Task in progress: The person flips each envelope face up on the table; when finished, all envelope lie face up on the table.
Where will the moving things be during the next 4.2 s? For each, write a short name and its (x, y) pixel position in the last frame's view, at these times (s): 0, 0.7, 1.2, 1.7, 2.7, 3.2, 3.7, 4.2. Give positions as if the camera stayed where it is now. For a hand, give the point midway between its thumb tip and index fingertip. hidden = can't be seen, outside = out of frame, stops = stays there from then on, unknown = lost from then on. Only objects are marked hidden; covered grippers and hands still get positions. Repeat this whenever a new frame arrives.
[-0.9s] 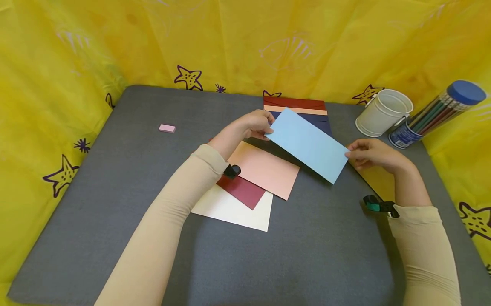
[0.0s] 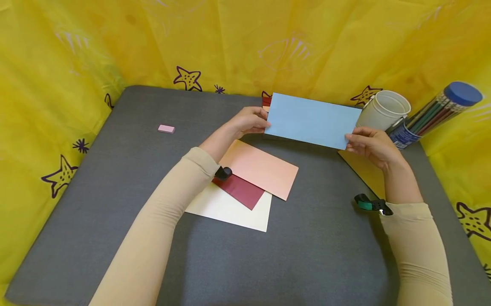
light blue envelope: (312, 121) (308, 128) (304, 134) (301, 136) (297, 137) stops
right hand: (349, 136) (347, 129) (340, 132) (334, 134) (330, 136) (331, 136) (332, 134) (337, 132)

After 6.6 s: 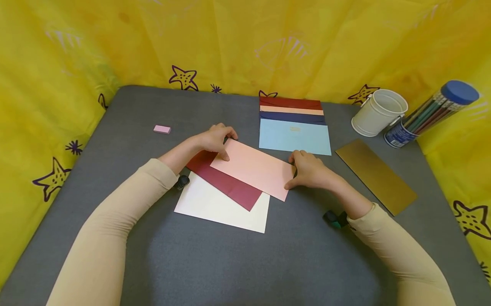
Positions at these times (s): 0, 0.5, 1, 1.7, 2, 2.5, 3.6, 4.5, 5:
peach pink envelope: (253, 169) (255, 168) (260, 156) (282, 143) (289, 139) (302, 132) (300, 148) (295, 149) (296, 149)
left hand: (229, 149) (229, 146) (229, 134) (238, 130) (244, 130) (254, 126) (259, 140) stops
right hand: (286, 175) (288, 174) (296, 160) (321, 146) (329, 143) (350, 131) (337, 144) (331, 148) (331, 148)

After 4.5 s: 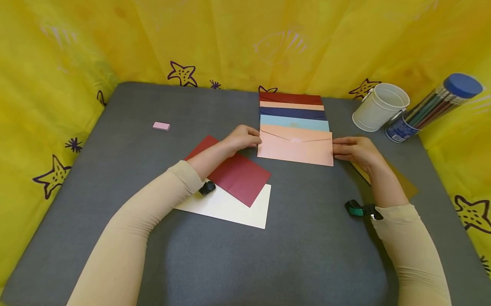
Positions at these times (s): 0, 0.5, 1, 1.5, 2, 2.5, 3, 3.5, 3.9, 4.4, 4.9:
dark red envelope: (230, 173) (230, 173) (230, 173) (230, 173) (230, 173) (230, 173) (228, 170) (230, 170) (230, 170) (236, 161) (257, 149)
left hand: (258, 137) (258, 139) (258, 138) (260, 132) (258, 138) (233, 149) (215, 150) (211, 150) (213, 150) (212, 137) (218, 129)
right hand: (332, 144) (332, 144) (335, 142) (349, 140) (339, 142) (301, 154) (266, 170) (260, 178) (261, 179) (271, 165) (293, 153)

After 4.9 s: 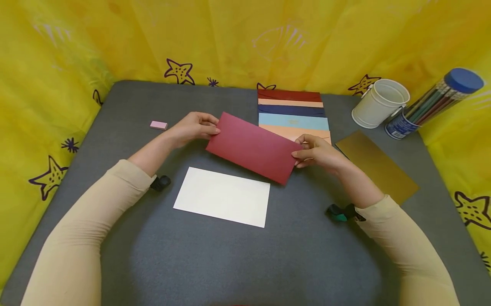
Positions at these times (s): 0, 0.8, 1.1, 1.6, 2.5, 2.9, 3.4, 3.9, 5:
dark red envelope: (254, 148) (281, 142) (286, 138) (289, 137) (296, 147) (298, 153) (296, 155) (297, 156) (294, 150)
left hand: (216, 128) (236, 132) (240, 129) (242, 129) (251, 135) (254, 143) (254, 146) (255, 147) (237, 179)
right hand: (292, 151) (325, 138) (335, 134) (335, 135) (336, 144) (335, 150) (332, 152) (332, 152) (280, 170)

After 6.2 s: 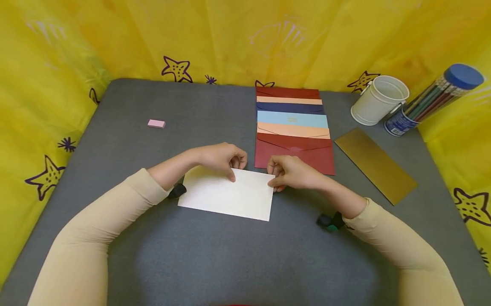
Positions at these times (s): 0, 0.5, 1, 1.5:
cream white envelope: (228, 192) (251, 181) (279, 157) hidden
left hand: (233, 176) (232, 163) (234, 146) unknown
right hand: (267, 181) (291, 168) (323, 151) unknown

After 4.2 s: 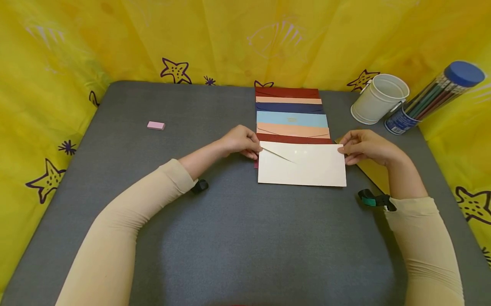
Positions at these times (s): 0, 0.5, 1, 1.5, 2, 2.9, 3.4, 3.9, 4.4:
cream white envelope: (302, 164) (296, 171) (298, 172) (292, 168) stops
golden brown envelope: (376, 173) (376, 173) (376, 173) (376, 173) (376, 173) (376, 173) (376, 161) (372, 147) (349, 139)
left hand: (258, 150) (254, 157) (253, 158) (257, 153) (295, 142) (354, 151) (353, 146) (344, 133) (322, 113)
right hand: (339, 149) (334, 156) (333, 158) (350, 146) (375, 142) (375, 143) (375, 141) (381, 120) (358, 113)

